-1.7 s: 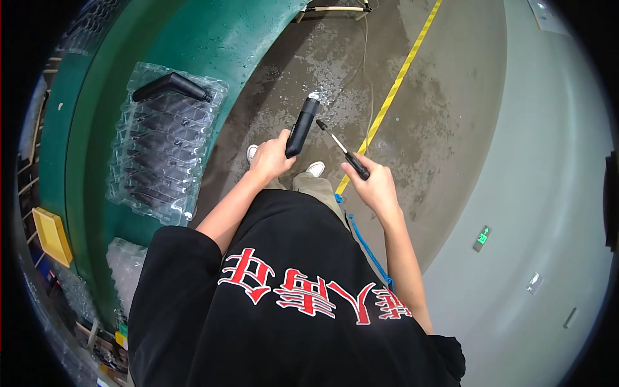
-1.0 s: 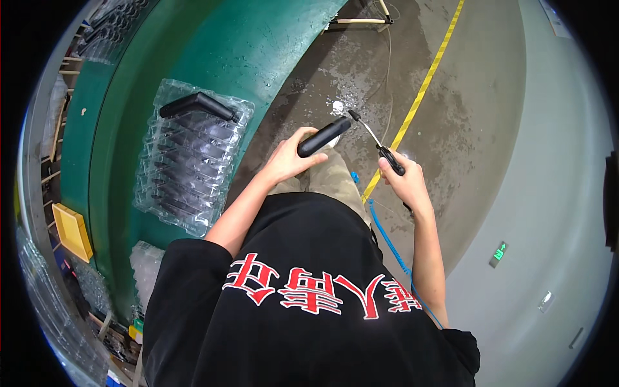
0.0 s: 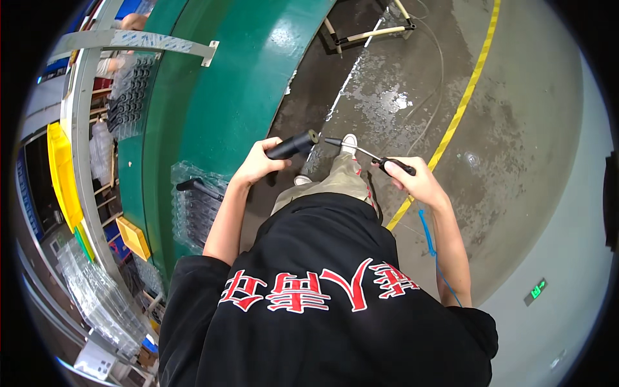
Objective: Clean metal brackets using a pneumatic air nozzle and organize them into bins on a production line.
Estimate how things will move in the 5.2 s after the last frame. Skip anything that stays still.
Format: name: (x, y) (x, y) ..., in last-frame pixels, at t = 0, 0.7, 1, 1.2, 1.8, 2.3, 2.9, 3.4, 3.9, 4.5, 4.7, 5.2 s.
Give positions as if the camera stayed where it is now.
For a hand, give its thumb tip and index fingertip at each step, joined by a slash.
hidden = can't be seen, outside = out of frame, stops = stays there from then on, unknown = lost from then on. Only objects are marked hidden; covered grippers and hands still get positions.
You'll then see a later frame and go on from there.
air blow gun with metal nozzle: (397, 166) (357, 144) (366, 151) (365, 161) outside outside (227, 51) (184, 107) (186, 122) (196, 128) (220, 146) outside
black angled spray-gun part: (288, 148) (204, 156) (181, 145) (183, 116) (170, 83) stops
left hand: (285, 166)/(282, 160) (211, 150)/(212, 147) (178, 135)/(182, 135) (178, 115)/(183, 115) (182, 150)/(183, 143) (341, 200)/(341, 197) (438, 172)/(436, 168) (457, 134)/(452, 132) (408, 162)/(407, 163) (224, 206)/(240, 222) (223, 206)/(239, 225) (219, 208)/(238, 220)
right hand: (388, 168)/(384, 177) (349, 147)/(347, 147) (359, 154)/(360, 153) (359, 160)/(362, 162) outside/(345, 0) outside (215, 66)/(234, 50) (176, 120)/(188, 104) (181, 134)/(191, 117) (192, 141)/(202, 123) (217, 157)/(227, 138) outside

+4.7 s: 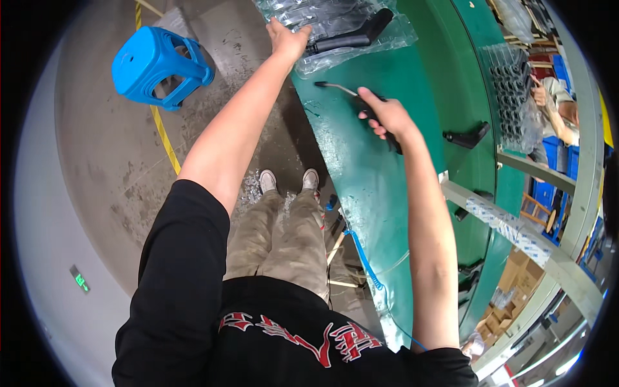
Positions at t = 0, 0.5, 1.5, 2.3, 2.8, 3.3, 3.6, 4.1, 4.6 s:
air blow gun with metal nozzle: (370, 106) (443, 264) (422, 154) (237, 212) (316, 247) (290, 204) (281, 195) (214, 188) (123, 149)
black angled spray-gun part: (358, 38) (358, 38) (358, 38) (358, 38) (358, 38) (358, 38) (350, 37) (364, 12) (301, 143)
left hand: (309, 26)/(270, 21) (312, 25)/(276, 25) (210, 290)/(204, 284) (189, 276)/(190, 272) (164, 130)/(168, 130) (351, 54)/(356, 34) (347, 51)/(358, 21) (382, 23)/(378, 17) (323, 161)/(319, 158)
right hand: (365, 91)/(368, 119) (451, 249)/(436, 263) (421, 137)/(415, 159) (227, 215)/(252, 219) (304, 251)/(311, 257) (281, 207)/(286, 216) (273, 194)/(270, 203) (213, 177)/(210, 186) (127, 135)/(130, 147)

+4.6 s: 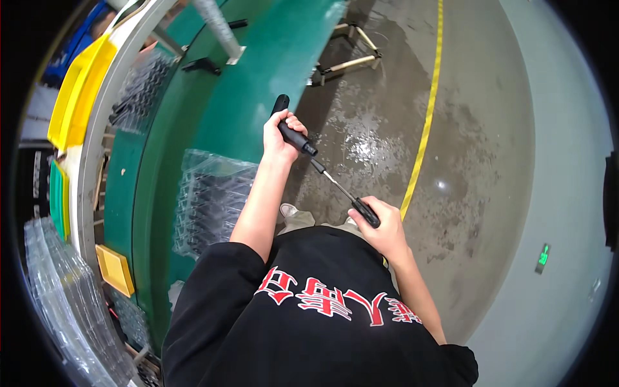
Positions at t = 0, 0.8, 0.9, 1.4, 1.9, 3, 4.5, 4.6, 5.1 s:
air blow gun with metal nozzle: (365, 211) (430, 238) (436, 241) (437, 252) (436, 252) (445, 228) (482, 211) (500, 225) (487, 210)
black angled spray-gun part: (287, 129) (388, 152) (402, 155) (411, 171) (409, 171) (421, 190) (449, 213) (453, 227) (453, 218)
left hand: (284, 112)/(285, 115) (394, 136)/(392, 138) (403, 144)/(402, 145) (416, 161)/(416, 162) (415, 158)/(414, 159) (418, 189)/(410, 199) (451, 216)/(440, 224) (455, 222)/(447, 235) (448, 227)/(444, 215)
right hand: (354, 213)/(361, 208) (424, 238)/(426, 237) (429, 241)/(431, 241) (433, 250)/(434, 253) (432, 251)/(433, 254) (440, 231)/(439, 235) (469, 207)/(466, 196) (489, 222)/(487, 207) (475, 210)/(473, 198)

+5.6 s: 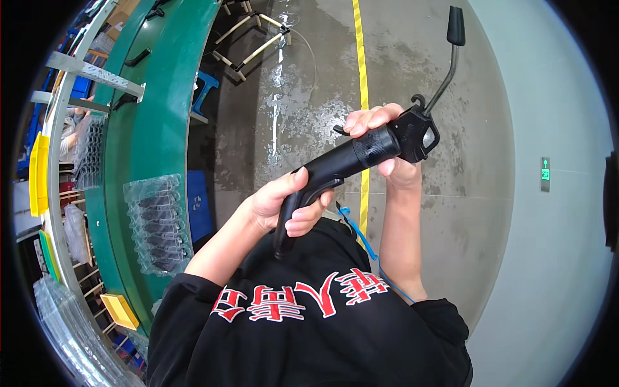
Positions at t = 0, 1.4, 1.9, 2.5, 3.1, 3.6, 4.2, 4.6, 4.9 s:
air blow gun with metal nozzle: (414, 134) (334, 197) (329, 197) (339, 158) (341, 190) (333, 179) (341, 201) (330, 225) (330, 216)
black angled spray-gun part: (319, 174) (260, 132) (261, 122) (273, 139) (277, 150) (280, 152) (285, 152) (270, 146) (267, 142)
left hand: (305, 168)/(324, 194) (256, 115)/(260, 120) (252, 128)/(262, 142) (276, 152)/(267, 153) (267, 132)/(287, 143) (269, 136)/(284, 155) (272, 130)/(291, 149) (260, 125)/(278, 143) (258, 122)/(274, 142)
right hand: (373, 156)/(372, 112) (324, 203)/(334, 197) (319, 202)/(332, 199) (329, 163)/(341, 166) (328, 194)/(338, 183) (324, 180)/(333, 171) (330, 203)/(335, 187) (323, 228)/(326, 212) (323, 220)/(326, 207)

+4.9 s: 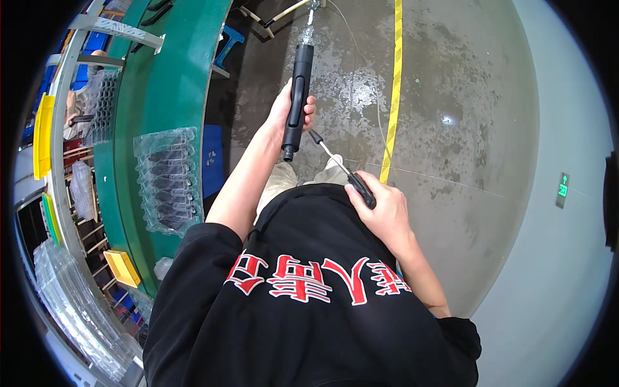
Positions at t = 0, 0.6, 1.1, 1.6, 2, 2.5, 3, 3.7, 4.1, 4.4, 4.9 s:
air blow gun with metal nozzle: (361, 190) (371, 150) (363, 170) (396, 122) (388, 122) (326, 120) (318, 91) (271, 69) (309, 72) (342, 85) (377, 104)
black angled spray-gun part: (298, 100) (302, 110) (289, 106) (277, 112) (274, 127) (189, 114) (142, 83) (137, 62) stops
clear plastic blister tray: (168, 180) (168, 180) (168, 180) (168, 180) (168, 180) (168, 180) (168, 180) (168, 180) (168, 180) (179, 179) (183, 180)
left hand: (289, 78)/(305, 101) (295, 88)/(313, 112) (274, 79)/(293, 107) (267, 88)/(282, 119) (263, 105)/(278, 134) (187, 108)/(185, 112) (145, 80)/(138, 89) (188, 173)/(177, 181) (176, 168)/(167, 177) (185, 209)/(176, 230) (191, 221)/(190, 240)
right hand: (352, 192)/(357, 179) (360, 156)/(367, 152) (354, 173)/(360, 166) (381, 126)/(383, 133) (377, 122)/(378, 129) (318, 124)/(326, 131) (306, 92)/(319, 98) (262, 75)/(275, 77) (299, 78)/(308, 81) (332, 88)/(338, 91) (368, 107)/(375, 109)

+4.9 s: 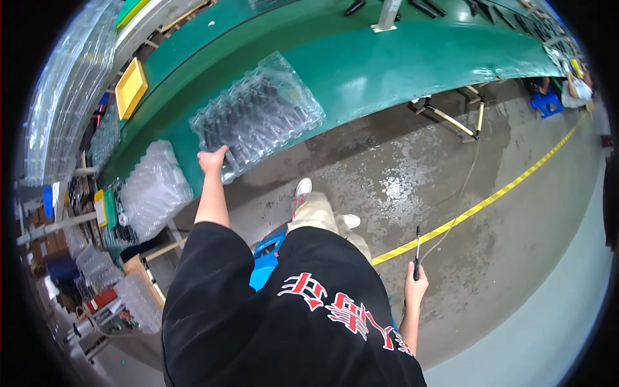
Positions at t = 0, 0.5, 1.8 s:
air blow gun with metal nozzle: (416, 269) (369, 296) (352, 328)
clear plastic blister tray: (257, 116) (364, 92) outside
left hand: (224, 149)/(204, 156) (322, 90)/(306, 78) outside
right hand: (410, 265)/(410, 268) (366, 292)/(365, 293) (356, 326)/(356, 321)

